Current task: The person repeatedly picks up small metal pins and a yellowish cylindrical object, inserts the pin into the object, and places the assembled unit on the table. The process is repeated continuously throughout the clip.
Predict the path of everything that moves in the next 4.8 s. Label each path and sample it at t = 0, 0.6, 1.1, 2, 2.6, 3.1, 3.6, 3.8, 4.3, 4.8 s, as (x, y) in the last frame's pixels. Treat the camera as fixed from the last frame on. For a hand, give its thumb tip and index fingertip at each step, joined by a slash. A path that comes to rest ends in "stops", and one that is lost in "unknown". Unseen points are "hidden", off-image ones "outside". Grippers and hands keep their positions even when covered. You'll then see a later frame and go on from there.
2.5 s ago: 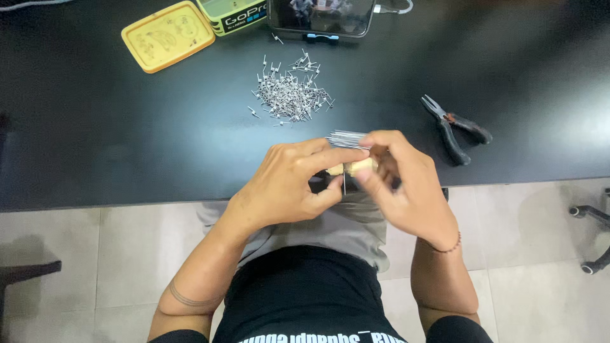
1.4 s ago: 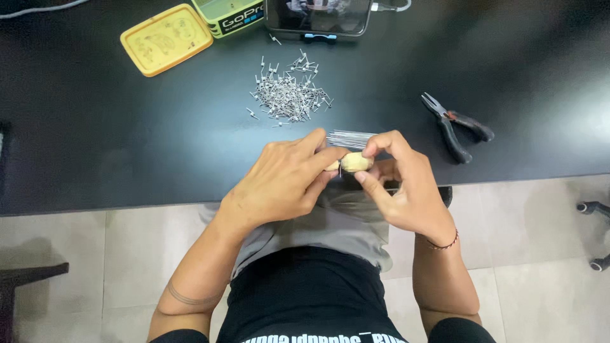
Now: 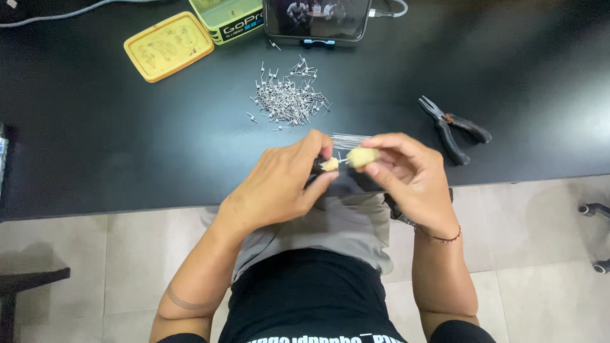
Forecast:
black-handled winding tool with yellow tip and metal rod: (324, 166) (282, 130) (279, 159) (325, 208) (312, 174) (320, 177) (321, 177) (332, 182) (331, 177) (331, 175)
yellowish cylindrical wooden tool: (363, 157) (380, 163) hidden hidden hidden (353, 169) (354, 171) (364, 180) (360, 174) (358, 170)
thin metal pin: hidden hidden hidden (340, 212) (333, 180) (338, 179) (337, 192) (344, 169) (341, 164) (341, 173)
left hand: (331, 177)/(325, 158) (309, 146)/(281, 119) (305, 169)/(285, 146) (330, 214)/(333, 205) (314, 185)/(327, 172) (329, 185)/(334, 172) (330, 186)/(331, 173) (336, 187)/(356, 164) (334, 183)/(354, 162) (332, 180)/(354, 160)
right hand: (367, 166)/(365, 145) (368, 154)/(368, 157) (369, 147)/(369, 148) (364, 190)/(350, 198) (380, 182)/(365, 182) (361, 177)/(361, 163) (355, 179)/(357, 161) (370, 150)/(379, 195) (369, 144)/(364, 182) (372, 144)/(358, 181)

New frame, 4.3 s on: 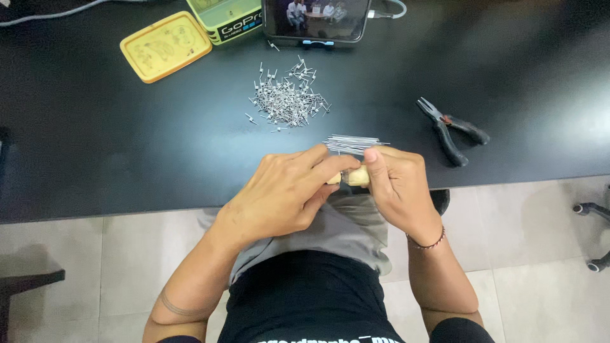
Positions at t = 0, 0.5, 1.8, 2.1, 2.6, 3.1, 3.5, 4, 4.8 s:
black-handled winding tool with yellow tip and metal rod: (331, 179) (330, 177) (284, 117) (307, 190) (324, 210) (314, 177) (319, 177) (323, 177) (333, 175)
yellowish cylindrical wooden tool: (359, 176) (357, 173) hidden (405, 181) (404, 198) (386, 181) (373, 167) (356, 171) (356, 170)
thin metal pin: hidden hidden hidden (354, 167) (340, 210) (330, 181) (340, 181) (341, 194) (342, 174)
left hand: (334, 186)/(354, 164) (332, 183)/(353, 163) (290, 128)/(283, 104) (313, 201)/(318, 174) (330, 215)/(330, 207) (319, 187)/(329, 173) (323, 187)/(333, 172) (332, 185)/(333, 176) (335, 181)/(354, 162)
right hand: (369, 146)/(363, 184) (371, 146)/(357, 183) (364, 152)/(366, 155) (369, 171)/(361, 164) (365, 180)/(351, 196) (354, 198)/(336, 183) (364, 181)/(379, 161) (357, 178)/(360, 160) (367, 145)/(350, 159)

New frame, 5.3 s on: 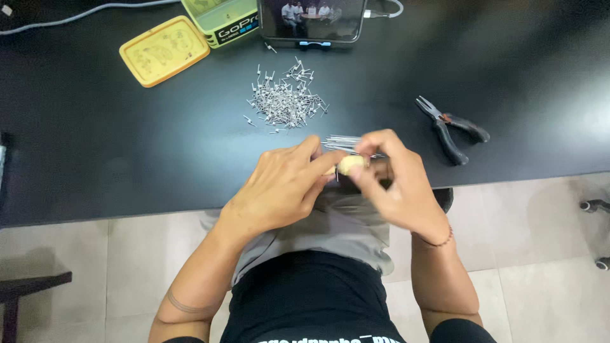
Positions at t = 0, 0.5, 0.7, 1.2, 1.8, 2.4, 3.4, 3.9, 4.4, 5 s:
black-handled winding tool with yellow tip and metal rod: (328, 171) (323, 173) (319, 173) (324, 172) (285, 118) (319, 215) (313, 179) (317, 180) (328, 183) (330, 180)
yellowish cylindrical wooden tool: (353, 166) (353, 168) (354, 166) (351, 167) (372, 182) (399, 201) (371, 180) (358, 170) (356, 177) (356, 175)
thin metal pin: hidden hidden hidden hidden hidden (342, 215) (334, 183) (338, 182) (340, 163) (340, 176)
left hand: (329, 176)/(346, 160) (325, 182)/(326, 167) (326, 183)/(324, 164) (327, 180)/(324, 168) (307, 140)/(280, 109) (326, 221)/(328, 210) (318, 189)/(328, 174) (328, 189)/(335, 175) (333, 196)/(329, 175) (330, 183)/(351, 163)
right hand: (355, 166)/(358, 151) (356, 166)/(353, 161) (358, 172)/(358, 152) (355, 161)/(350, 164) (365, 155)/(366, 159) (365, 188)/(350, 200) (351, 198)/(337, 181) (362, 180)/(366, 157) (362, 166)/(374, 184) (368, 151)/(376, 189)

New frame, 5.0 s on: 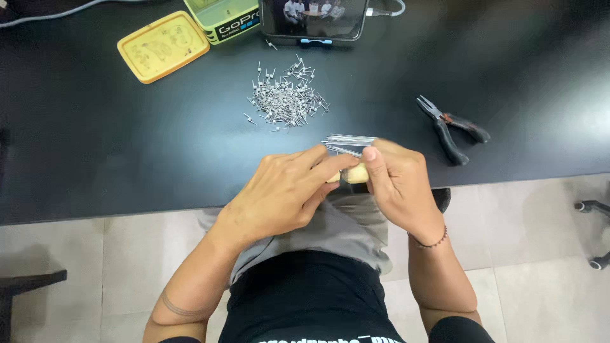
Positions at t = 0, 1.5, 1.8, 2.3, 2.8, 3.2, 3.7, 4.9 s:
black-handled winding tool with yellow tip and metal rod: (331, 178) (327, 172) (331, 173) (280, 111) (279, 134) (317, 209) (324, 214) (322, 179)
yellowish cylindrical wooden tool: (357, 173) (355, 168) (358, 169) (398, 168) (390, 164) (406, 198) hidden (355, 174)
left hand: (331, 182)/(353, 161) (329, 181)/(328, 165) (333, 179)/(330, 171) (294, 138)/(268, 85) (293, 137)/(280, 124) (321, 214)/(326, 203) (331, 218)/(331, 210) (331, 187)/(333, 176)
right hand: (370, 149)/(378, 187) (362, 157)/(360, 173) (366, 148)/(365, 188) (374, 159)/(364, 154) (373, 151)/(371, 155) (369, 183)/(356, 187) (367, 183)/(351, 198) (358, 182)/(359, 162)

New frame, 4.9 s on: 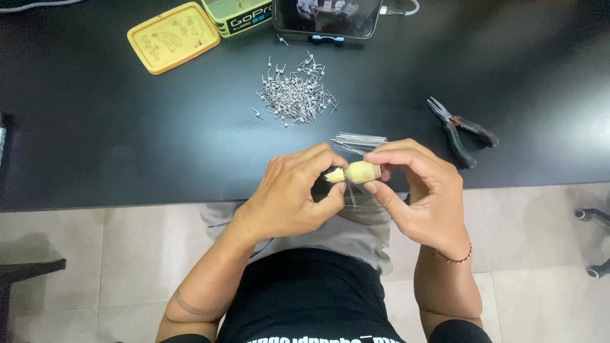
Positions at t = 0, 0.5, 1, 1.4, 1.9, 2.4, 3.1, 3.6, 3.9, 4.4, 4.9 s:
black-handled winding tool with yellow tip and metal rod: (330, 176) (337, 175) (333, 170) (337, 169) (337, 170) (282, 109) (328, 208) (331, 208) (326, 187) (323, 175) (330, 176)
yellowish cylindrical wooden tool: (363, 172) (367, 173) (363, 169) (365, 166) (365, 166) (382, 179) (413, 202) (400, 187) (393, 178) (381, 164) (362, 171)
thin metal pin: (351, 191) (349, 176) (347, 167) (347, 172) (351, 165) hidden hidden hidden hidden hidden hidden
thin metal pin: hidden hidden hidden hidden hidden hidden (345, 213) (347, 208) (341, 193) (345, 179) (350, 185)
left hand: (338, 185)/(340, 174) (340, 180)/(350, 166) (341, 174)/(344, 161) (333, 174)/(350, 157) (339, 173)/(337, 162) (304, 135)/(270, 97) (338, 215)/(335, 207) (340, 216)/(340, 207) (333, 196)/(346, 184) (328, 185)/(339, 170) (337, 184)/(342, 175)
right hand: (366, 181)/(368, 161) (365, 183)/(376, 167) (363, 179)/(375, 164) (366, 175)/(378, 158) (372, 158)/(368, 164) (371, 160)/(373, 150) (372, 182)/(358, 194) (376, 177)/(356, 194) (372, 183)/(354, 189) (381, 178)/(391, 156) (368, 178)/(368, 162)

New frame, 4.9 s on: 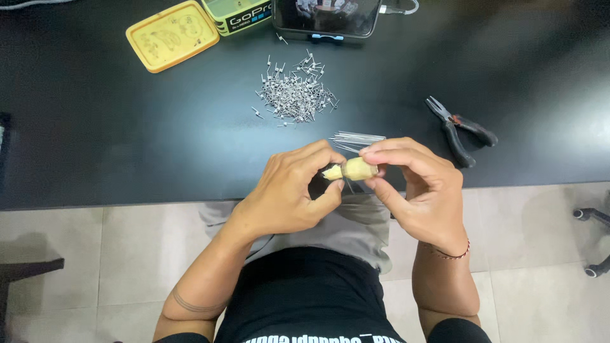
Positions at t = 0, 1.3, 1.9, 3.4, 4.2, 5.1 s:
black-handled winding tool with yellow tip and metal rod: (328, 174) (343, 176) (334, 170) (300, 166) (329, 212) (324, 180)
yellowish cylindrical wooden tool: (360, 169) (367, 172) (363, 168) hidden (407, 210) (380, 174)
thin metal pin: (348, 183) (352, 173) (348, 164) hidden hidden hidden
thin metal pin: hidden hidden hidden hidden (347, 214) (347, 185)
left hand: (335, 182)/(340, 173) (339, 177)/(365, 159) (335, 176)/(335, 163) (324, 179)/(308, 154) (338, 217)/(340, 210) (330, 189)/(340, 175)
right hand: (366, 176)/(366, 160) (382, 146)/(365, 181) (371, 156)/(367, 173) (377, 152)/(377, 151) (369, 193)/(356, 204) (375, 187)/(391, 168)

